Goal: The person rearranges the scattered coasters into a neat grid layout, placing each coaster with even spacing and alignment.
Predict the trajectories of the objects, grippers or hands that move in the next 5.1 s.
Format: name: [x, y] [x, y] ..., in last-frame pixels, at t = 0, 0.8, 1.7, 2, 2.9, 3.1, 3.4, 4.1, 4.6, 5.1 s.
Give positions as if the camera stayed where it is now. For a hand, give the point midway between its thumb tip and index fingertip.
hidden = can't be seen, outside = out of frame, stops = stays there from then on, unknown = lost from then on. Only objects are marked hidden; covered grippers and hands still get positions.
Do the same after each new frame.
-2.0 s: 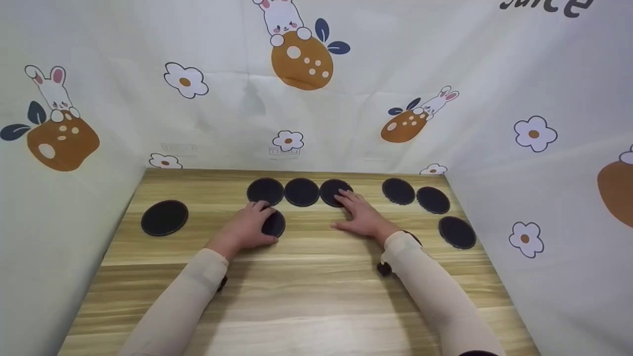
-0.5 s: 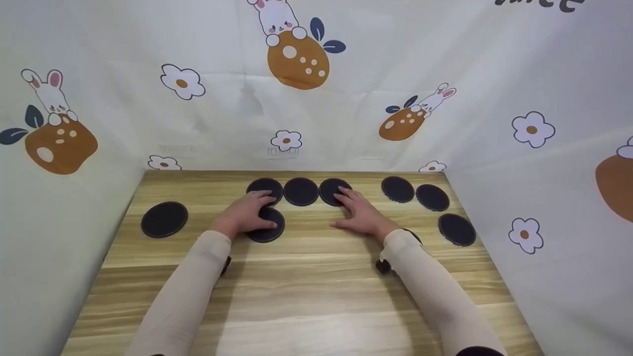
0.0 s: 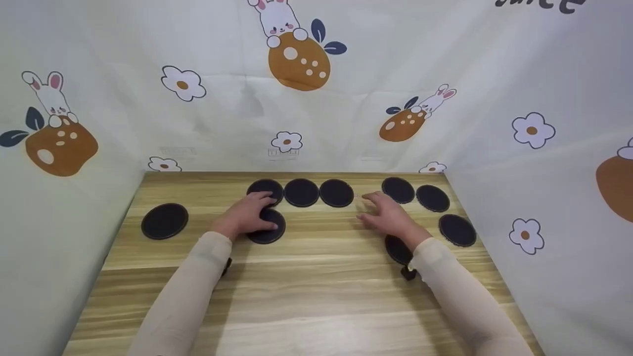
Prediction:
round black coaster: [404, 247] [405, 247] [401, 245] [389, 240] [342, 223] [337, 219] [328, 219] [312, 217] [307, 219] [305, 221]
right hand: [357, 210] [392, 245] [389, 248] [380, 242] [334, 225] [328, 223] [319, 222] [303, 221] [298, 222] [296, 224]

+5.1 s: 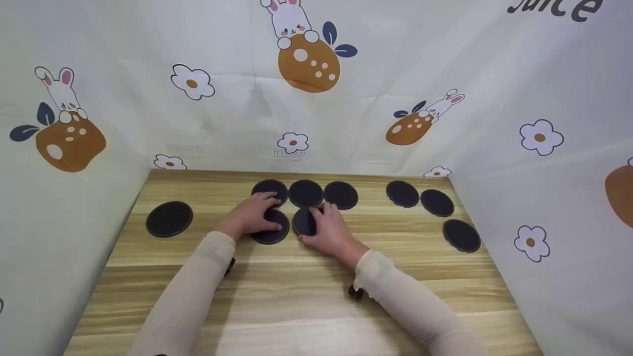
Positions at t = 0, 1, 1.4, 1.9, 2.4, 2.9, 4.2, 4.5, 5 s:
right hand: [300, 225] [299, 227] [298, 227] [301, 226] [320, 227] [335, 222] [393, 191] stops

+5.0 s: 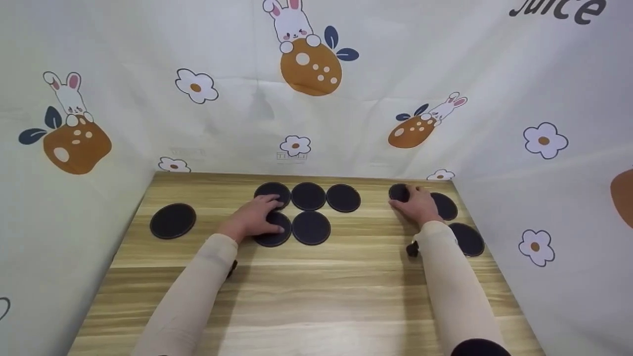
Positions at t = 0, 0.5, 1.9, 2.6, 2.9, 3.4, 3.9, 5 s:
round black coaster: [404, 196] [398, 199] [375, 208] [362, 213] [359, 216] [353, 218] [350, 225] [349, 230]
right hand: [395, 197] [389, 200] [366, 212] [352, 218] [349, 220] [344, 222] [341, 228] [338, 233]

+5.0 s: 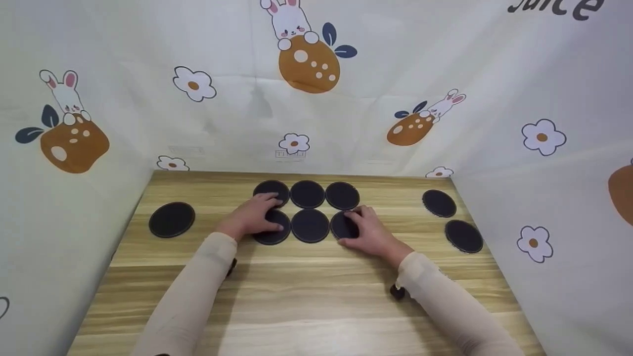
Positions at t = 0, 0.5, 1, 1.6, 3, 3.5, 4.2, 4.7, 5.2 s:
round black coaster: [464, 236] [464, 236] [464, 236] [464, 236] [463, 236] [462, 235] [456, 233] [433, 231] [407, 235]
right hand: [338, 231] [337, 231] [337, 230] [367, 224] [458, 236] [455, 236] [448, 236] [427, 233] [400, 238]

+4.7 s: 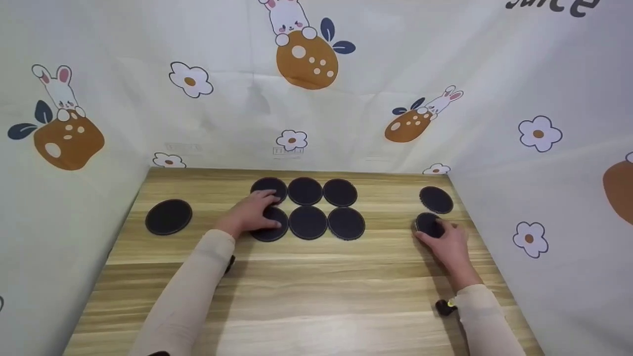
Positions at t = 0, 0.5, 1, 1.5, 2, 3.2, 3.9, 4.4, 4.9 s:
round black coaster: [430, 227] [405, 231] [384, 236] [372, 244] [362, 250] [353, 259] stops
right hand: [424, 229] [397, 235] [375, 241] [362, 250] [353, 256] [343, 266] [343, 267] [348, 262] [378, 232]

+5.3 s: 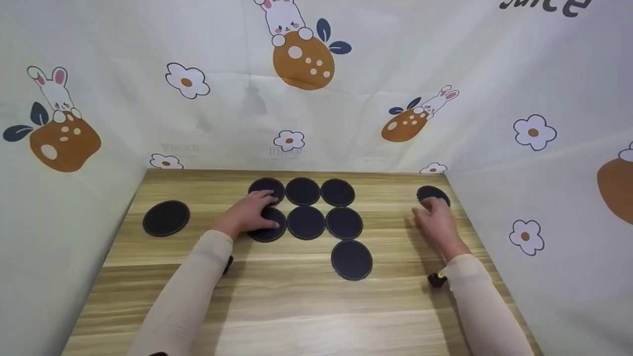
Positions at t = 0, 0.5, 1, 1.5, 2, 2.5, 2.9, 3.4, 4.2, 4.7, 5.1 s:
round black coaster: [433, 199] [432, 198] [431, 197] [430, 198] [425, 198] [412, 196] [399, 196] [380, 201] [358, 209] [345, 217] [336, 226]
right hand: [415, 209] [428, 197] [424, 197] [423, 198] [418, 199] [405, 197] [392, 199] [371, 204] [349, 215] [337, 222] [326, 233]

